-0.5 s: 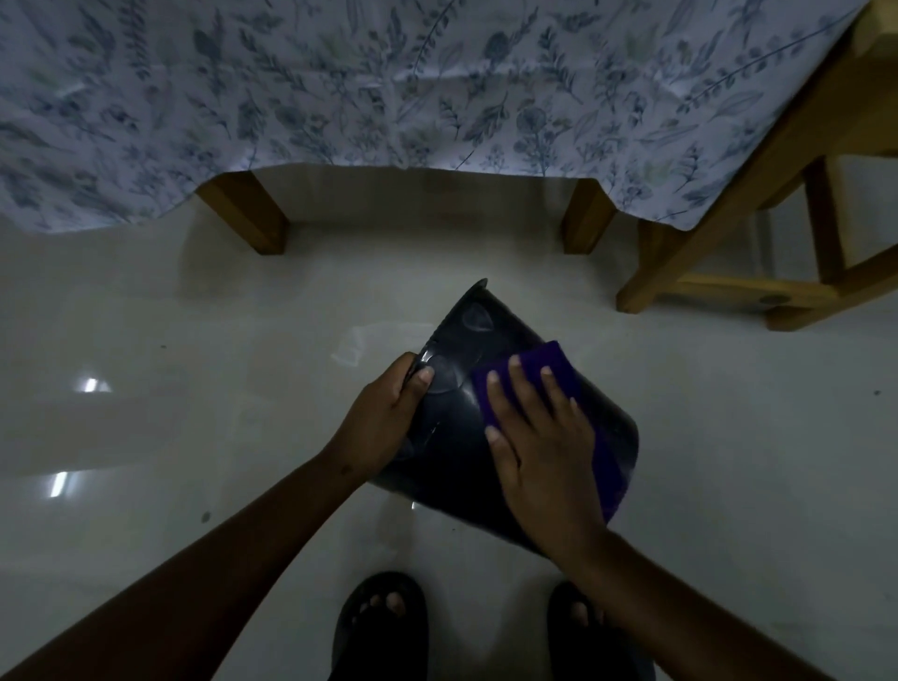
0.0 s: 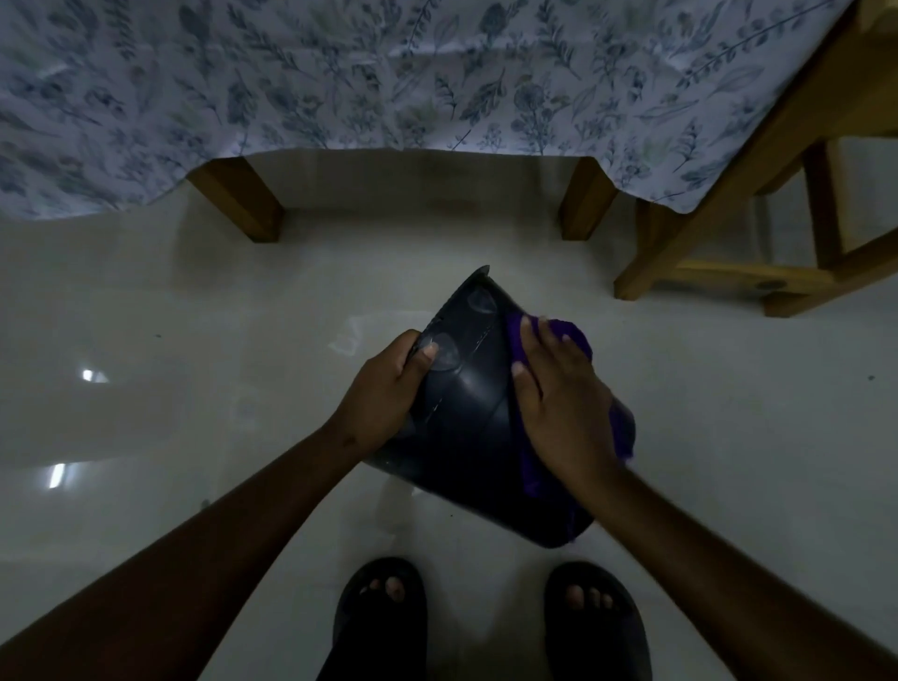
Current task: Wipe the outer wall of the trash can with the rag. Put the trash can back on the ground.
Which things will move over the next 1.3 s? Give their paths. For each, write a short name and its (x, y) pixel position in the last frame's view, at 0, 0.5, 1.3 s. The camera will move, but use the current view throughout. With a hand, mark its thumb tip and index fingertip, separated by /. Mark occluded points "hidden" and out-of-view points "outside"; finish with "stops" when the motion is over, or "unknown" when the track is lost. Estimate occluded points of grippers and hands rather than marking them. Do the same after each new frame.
black plastic trash can: (484, 414) (461, 359) (459, 321)
purple rag: (564, 400) (537, 381) (602, 395)
left hand: (431, 340)/(435, 356) (434, 299)/(435, 319) (495, 440)/(491, 429)
right hand: (513, 376)/(519, 331) (518, 361)/(544, 300) (604, 398)/(625, 324)

